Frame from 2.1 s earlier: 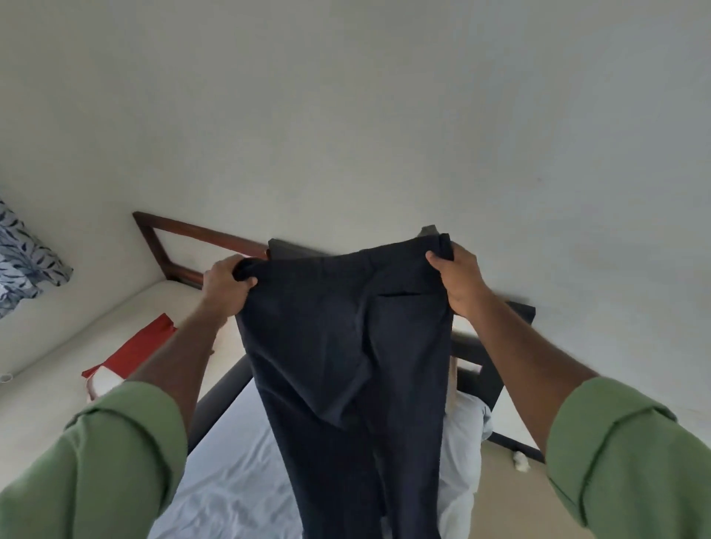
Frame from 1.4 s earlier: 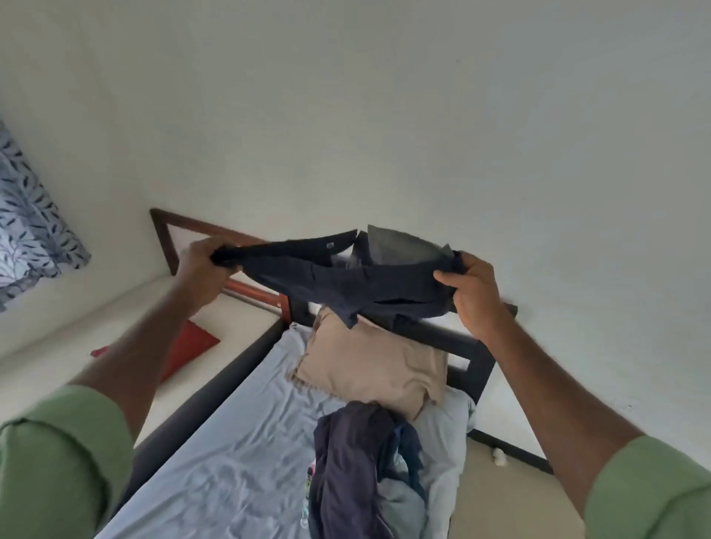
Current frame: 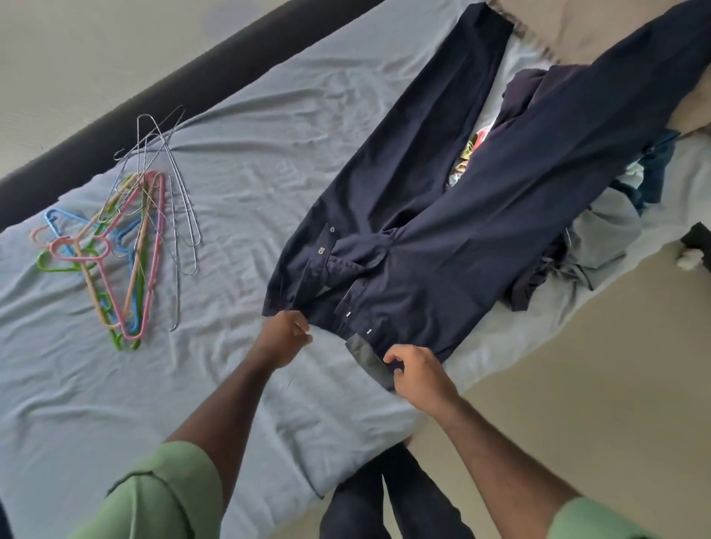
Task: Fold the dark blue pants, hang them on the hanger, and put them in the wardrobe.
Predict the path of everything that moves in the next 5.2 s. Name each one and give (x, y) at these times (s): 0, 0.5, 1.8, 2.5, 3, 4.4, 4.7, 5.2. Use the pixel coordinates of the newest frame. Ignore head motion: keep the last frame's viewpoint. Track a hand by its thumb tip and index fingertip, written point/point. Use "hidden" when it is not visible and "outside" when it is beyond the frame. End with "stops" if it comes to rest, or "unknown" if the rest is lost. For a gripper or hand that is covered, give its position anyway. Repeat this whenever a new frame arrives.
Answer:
dark blue pants: (428, 222) (423, 220) (404, 217) (405, 219) (410, 217) (417, 226) stops
left hand: (307, 339)/(307, 334) (343, 327)/(338, 325) (339, 312)/(336, 314) (335, 313)/(343, 317) (339, 307)/(353, 309) (374, 336)/(370, 333) (373, 332)/(370, 327) (370, 331)/(375, 329)
right hand: (402, 372)/(387, 364) (365, 348)/(365, 335) (330, 251)/(305, 237) (350, 301)/(345, 297) (349, 295)/(349, 298) (385, 323)/(381, 321) (380, 315)/(377, 316) (376, 321)/(375, 321)

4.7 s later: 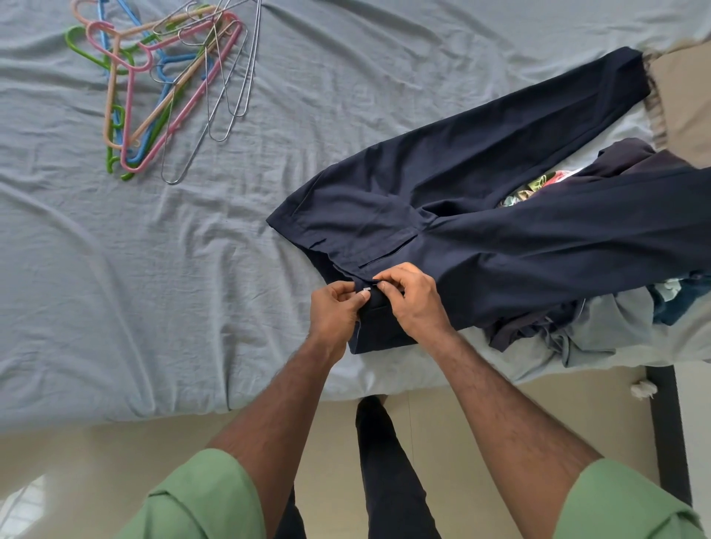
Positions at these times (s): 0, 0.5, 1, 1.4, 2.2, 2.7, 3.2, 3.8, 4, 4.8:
dark blue pants: (467, 220) (466, 221) (465, 222) (465, 221) (465, 216) (459, 219) (452, 221) (400, 231) (403, 227) (413, 223)
left hand: (367, 292)/(367, 286) (365, 290)/(369, 290) (355, 304)/(362, 307) (350, 300)/(352, 305) (337, 263)/(337, 261) (290, 204)/(283, 226) (271, 201)/(267, 202) (241, 216)/(242, 196) (302, 236)/(329, 229) (331, 251)/(358, 222)
right hand: (383, 281)/(378, 280) (376, 283)/(374, 283) (362, 297)/(364, 294) (354, 309)/(383, 299) (362, 330)/(360, 329) (371, 334)/(398, 341) (350, 344)/(372, 345) (319, 319)/(325, 336) (325, 264)/(322, 261) (342, 246)/(352, 247)

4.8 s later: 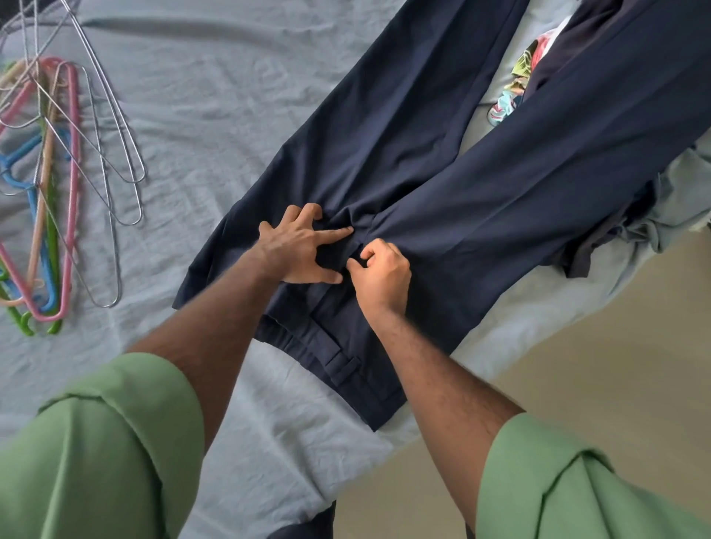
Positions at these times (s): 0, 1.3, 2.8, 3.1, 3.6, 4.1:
dark blue pants: (417, 191) (414, 190) (405, 201) (406, 201) (403, 202) (386, 226)
left hand: (341, 276)/(351, 224) (339, 238)/(349, 227) (203, 293)/(186, 302) (186, 292)/(178, 296) (178, 295)/(168, 299) (150, 301)/(146, 298)
right hand: (349, 262)/(361, 258) (351, 249)/(354, 241) (295, 360)/(302, 334) (299, 380)/(300, 337) (371, 439)/(327, 358) (318, 446)/(294, 402)

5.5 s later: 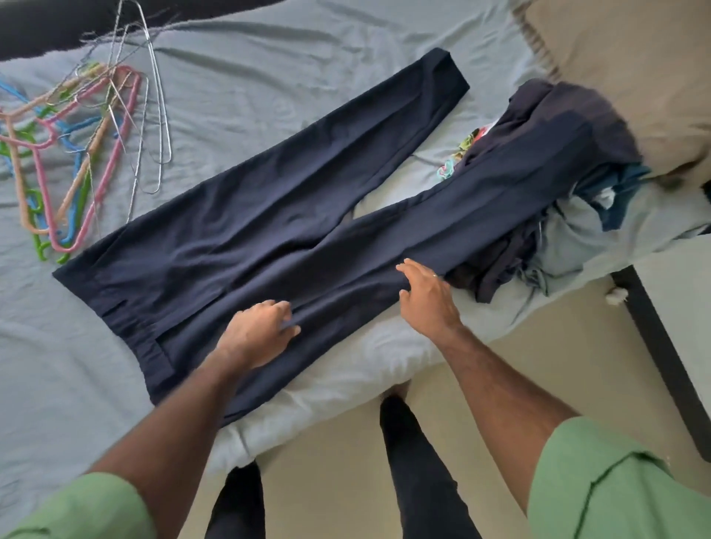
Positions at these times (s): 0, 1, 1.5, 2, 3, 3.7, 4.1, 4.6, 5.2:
dark blue pants: (317, 250) (414, 136) (424, 190) (379, 213) (363, 155) (336, 166) (336, 171) (318, 175) (292, 161)
left hand: (298, 326)/(285, 322) (558, 116)/(560, 120) (540, 160)/(536, 134) (454, 291)/(440, 259) (346, 144)/(342, 159) (311, 124)/(311, 133) (314, 132)/(310, 136) (283, 182)/(274, 175) (171, 321)/(156, 308)
right hand: (406, 294)/(401, 267) (595, 156)/(611, 163) (598, 180)/(627, 154) (613, 188)/(594, 164) (542, 13)/(550, 20) (440, 43)/(454, 38) (435, 54)/(444, 42) (351, 120)/(360, 121) (228, 210)/(231, 212)

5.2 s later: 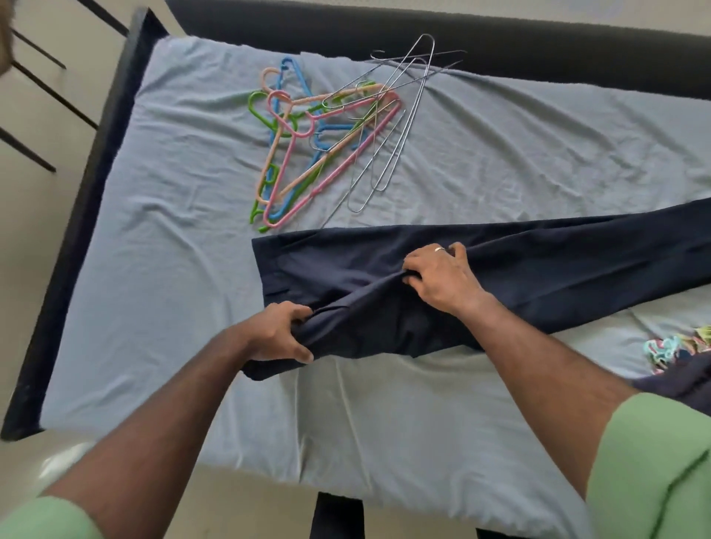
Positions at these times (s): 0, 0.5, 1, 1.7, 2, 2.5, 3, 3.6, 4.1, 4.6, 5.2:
dark blue pants: (500, 272) (431, 288) (451, 285) (458, 285) (469, 269) (468, 273) (451, 274) (501, 270) (506, 270) (506, 270) (419, 276)
left hand: (312, 356)/(307, 337) (252, 261)/(248, 255) (273, 267)/(257, 271) (279, 287)/(272, 275) (270, 253)/(269, 261) (261, 260)/(243, 258) (442, 288)/(430, 247) (585, 288)/(568, 238) (576, 291)/(563, 237) (581, 258)/(558, 235) (355, 241)/(362, 266)
right hand: (406, 274)/(406, 275) (409, 233)/(419, 239) (417, 237)/(434, 241) (459, 229)/(468, 217) (420, 282)/(433, 281) (403, 298)/(408, 278) (464, 277)/(459, 269) outside outside (661, 232)/(662, 208) (338, 281)/(341, 261)

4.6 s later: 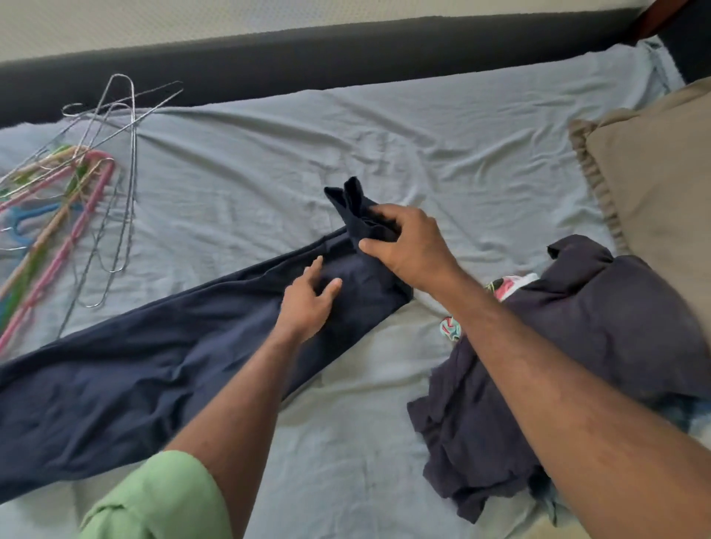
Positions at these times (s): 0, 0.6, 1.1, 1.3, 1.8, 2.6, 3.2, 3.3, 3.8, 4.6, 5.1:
dark blue pants: (211, 350) (125, 390) (92, 402) (81, 407) (117, 390) (130, 382) (53, 426) (35, 439) outside (11, 445) (36, 432)
left hand: (338, 278)/(320, 256) (12, 385)/(51, 404) outside outside (91, 445)/(45, 358) (154, 418)/(104, 327) (110, 388)/(99, 342) (78, 411)/(59, 359) outside outside outside
right hand: (362, 245)/(359, 218) (3, 448)/(16, 412) outside (71, 398)/(51, 385) (147, 400)/(157, 316) (211, 354)/(230, 320) outside outside outside (44, 482)/(45, 362) (95, 474)/(64, 363)

